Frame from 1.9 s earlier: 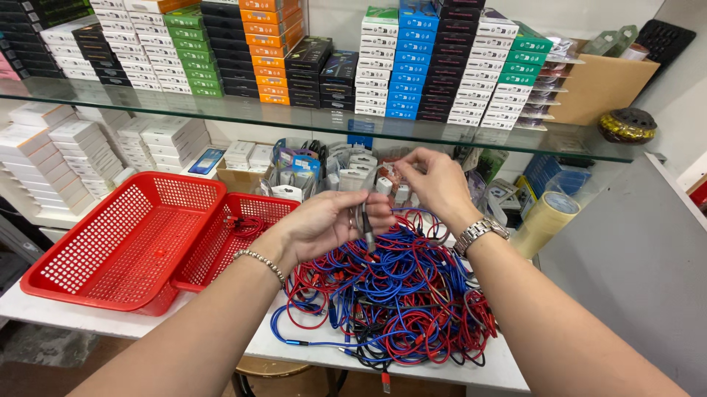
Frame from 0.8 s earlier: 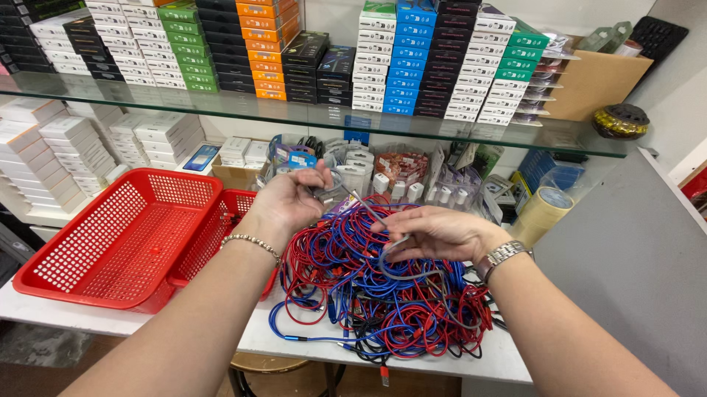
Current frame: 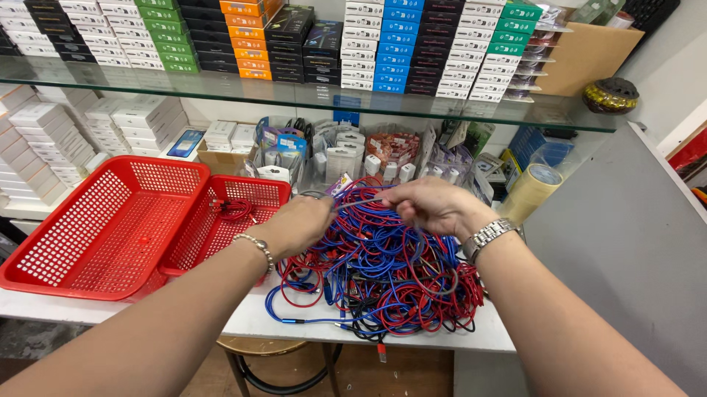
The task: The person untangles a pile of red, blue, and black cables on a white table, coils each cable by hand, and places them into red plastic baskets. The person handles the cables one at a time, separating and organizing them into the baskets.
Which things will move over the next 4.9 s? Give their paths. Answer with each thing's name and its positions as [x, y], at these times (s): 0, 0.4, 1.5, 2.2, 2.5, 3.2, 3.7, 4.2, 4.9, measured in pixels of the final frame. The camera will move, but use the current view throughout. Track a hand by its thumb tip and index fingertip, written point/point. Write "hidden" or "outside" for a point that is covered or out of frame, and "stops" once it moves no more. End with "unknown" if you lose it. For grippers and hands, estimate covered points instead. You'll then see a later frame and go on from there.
gray braided cable: [359, 203] [346, 197] [350, 187] [353, 220] [358, 225] [375, 216] [365, 215] [319, 206] [101, 239]
left hand: [335, 215]/[324, 213] [328, 166]/[333, 180] [319, 155]/[331, 155] [357, 198]/[359, 223] [354, 207]/[357, 215] [365, 212]/[368, 216] [352, 214]/[348, 208] [307, 210]/[298, 205] [88, 245]/[80, 243]
right hand: [385, 194]/[376, 199] [403, 206]/[406, 205] [379, 203]/[373, 188] [381, 187]/[377, 196] [374, 201]/[360, 206] [389, 197]/[379, 194] [354, 231]/[351, 236] [331, 205]/[323, 201] [132, 234]/[129, 238]

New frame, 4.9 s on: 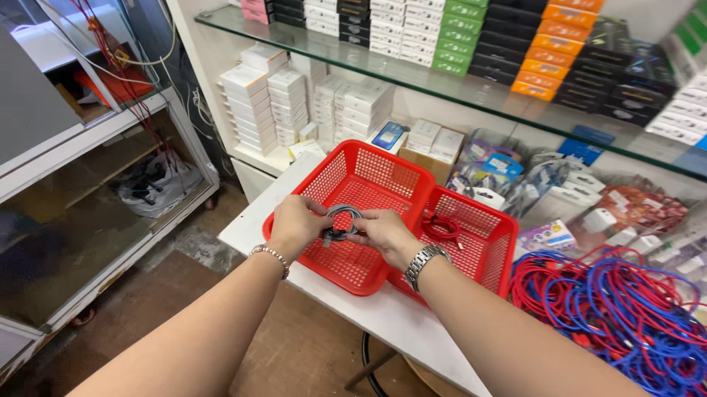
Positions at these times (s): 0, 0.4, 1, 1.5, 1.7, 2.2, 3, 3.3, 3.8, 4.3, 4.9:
gray braided cable: [342, 222] [322, 234] [312, 244] stops
red charging cable: hidden hidden hidden hidden hidden [635, 292] [658, 284] [706, 281] [670, 263] outside [649, 270]
left hand: [330, 223]/[321, 217] [307, 229]/[307, 226] [330, 203]/[329, 193] [439, 194]/[439, 194] [501, 218]/[501, 218] [619, 277]/[613, 275] [649, 258]/[668, 261] [689, 269]/[671, 289] [631, 251]/[643, 255] [698, 301]/[670, 308] [577, 240]/[581, 253]
right hand: [355, 221]/[349, 222] [329, 232]/[334, 230] [334, 212]/[341, 211] [442, 206]/[437, 203] [507, 231]/[499, 225] [659, 332]/[651, 322] outside/[699, 308] outside outside outside/[700, 285] outside

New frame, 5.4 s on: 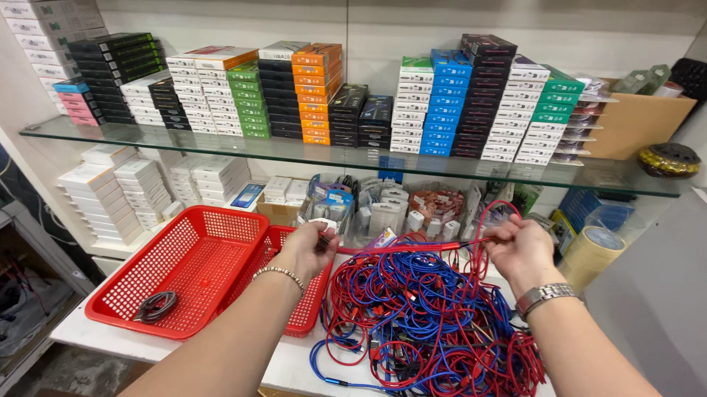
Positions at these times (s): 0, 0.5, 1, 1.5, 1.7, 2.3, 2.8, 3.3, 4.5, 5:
red charging cable: [414, 247] [429, 225] [416, 227] [415, 245] [388, 239] [408, 211] [409, 252] [386, 245] [400, 297] [472, 258]
left hand: [321, 222]/[325, 228] [424, 256]/[422, 265] [337, 212]/[335, 216] [297, 215]/[297, 217] [342, 221]/[341, 224] [327, 202]/[330, 208] [433, 232]/[434, 246] [413, 240]/[416, 243] [421, 254]/[421, 262] [393, 232]/[406, 251]
right hand: [513, 220]/[514, 216] [452, 210]/[438, 208] [511, 225]/[504, 215] [595, 253]/[578, 257] [539, 243]/[548, 250] [503, 221]/[504, 220] [440, 256]/[436, 244] [439, 280]/[440, 270] [434, 325]/[431, 303] [529, 297]/[516, 311]

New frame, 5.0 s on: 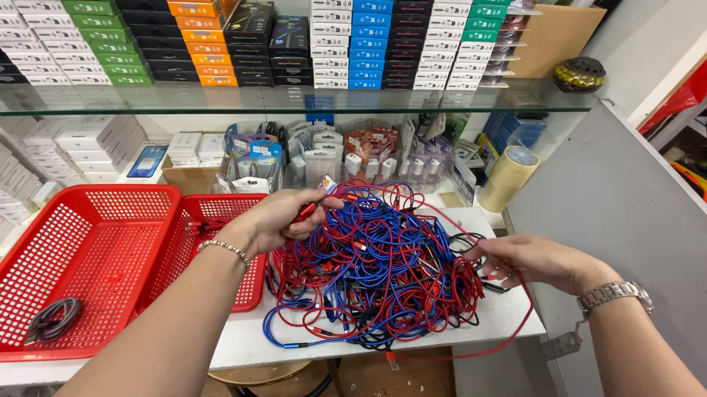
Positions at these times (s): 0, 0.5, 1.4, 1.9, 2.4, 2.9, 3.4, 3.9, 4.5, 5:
red charging cable: [414, 204] [380, 200] [367, 185] [348, 179] [332, 186] [355, 193] [349, 190] [349, 176] [344, 188] [344, 207]
left hand: [329, 190]/[346, 207] [340, 184]/[352, 204] [341, 168]/[355, 183] [324, 165]/[339, 180] [313, 149]/[331, 158] [349, 199]/[364, 225] [358, 187]/[370, 192] [339, 145]/[357, 142] [333, 146]/[351, 159] [327, 160]/[342, 184]
right hand: [470, 233]/[458, 247] [417, 216]/[398, 221] [394, 204]/[378, 221] [391, 219]/[391, 187] [394, 210]/[382, 217] [416, 156]/[407, 170] [365, 247]/[351, 271] [365, 243]/[347, 256] [370, 239]/[359, 252] [414, 187]/[405, 194]

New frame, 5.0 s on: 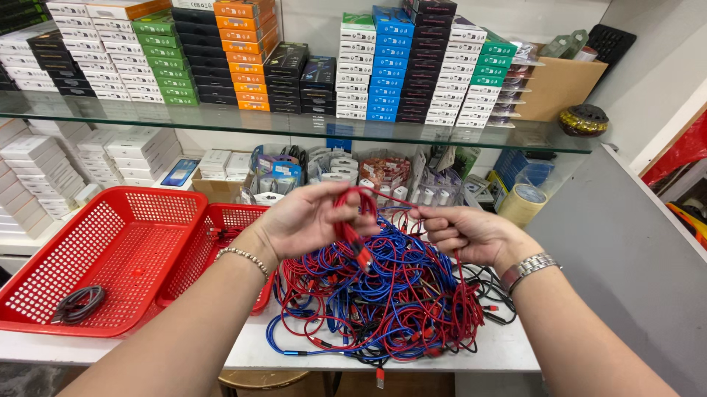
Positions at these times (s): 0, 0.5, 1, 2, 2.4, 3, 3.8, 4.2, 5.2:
red charging cable: [357, 218] [359, 247] [340, 219] [357, 240] [343, 251] [330, 263] [298, 239] [271, 224] [232, 234]
left hand: [345, 175]/[357, 196] [366, 237]/[352, 266] [334, 178]/[348, 185] [355, 219]/[357, 225] [347, 229]/[346, 238] [332, 239]/[329, 251] [306, 232]/[293, 220] [248, 224]/[257, 228] [222, 239]/[228, 238]
right hand: [421, 207]/[413, 213] [389, 245]/[382, 257] [347, 250]/[344, 250] [366, 221]/[358, 228] [359, 238]/[348, 236] [352, 250]/[338, 246] [318, 234]/[314, 228] [288, 222]/[290, 216] [249, 232]/[249, 236]

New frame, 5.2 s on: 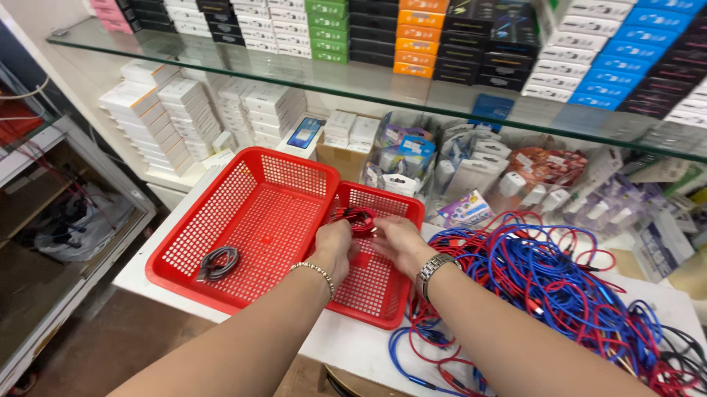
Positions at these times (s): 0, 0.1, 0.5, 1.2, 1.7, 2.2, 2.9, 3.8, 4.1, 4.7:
blue charging cable: hidden hidden hidden [552, 267] [524, 260] [550, 259] [592, 252] [615, 173] [570, 219] [487, 171]
left hand: [348, 223]/[354, 223] [365, 219]/[372, 215] [499, 219]/[511, 218] [526, 251]/[524, 255] [515, 266]/[513, 270] [524, 222]/[537, 231] [605, 202]/[625, 226] [677, 129]/[700, 137] [578, 223]/[547, 204] [476, 132]/[506, 157]
right hand: [375, 219]/[373, 222] [388, 217]/[381, 218] [540, 229]/[531, 224] [606, 283]/[600, 266] [550, 249]/[549, 237] [600, 252]/[569, 261] [626, 265]/[624, 248] [612, 258]/[600, 248] [687, 188]/[641, 203] [624, 307]/[625, 277]

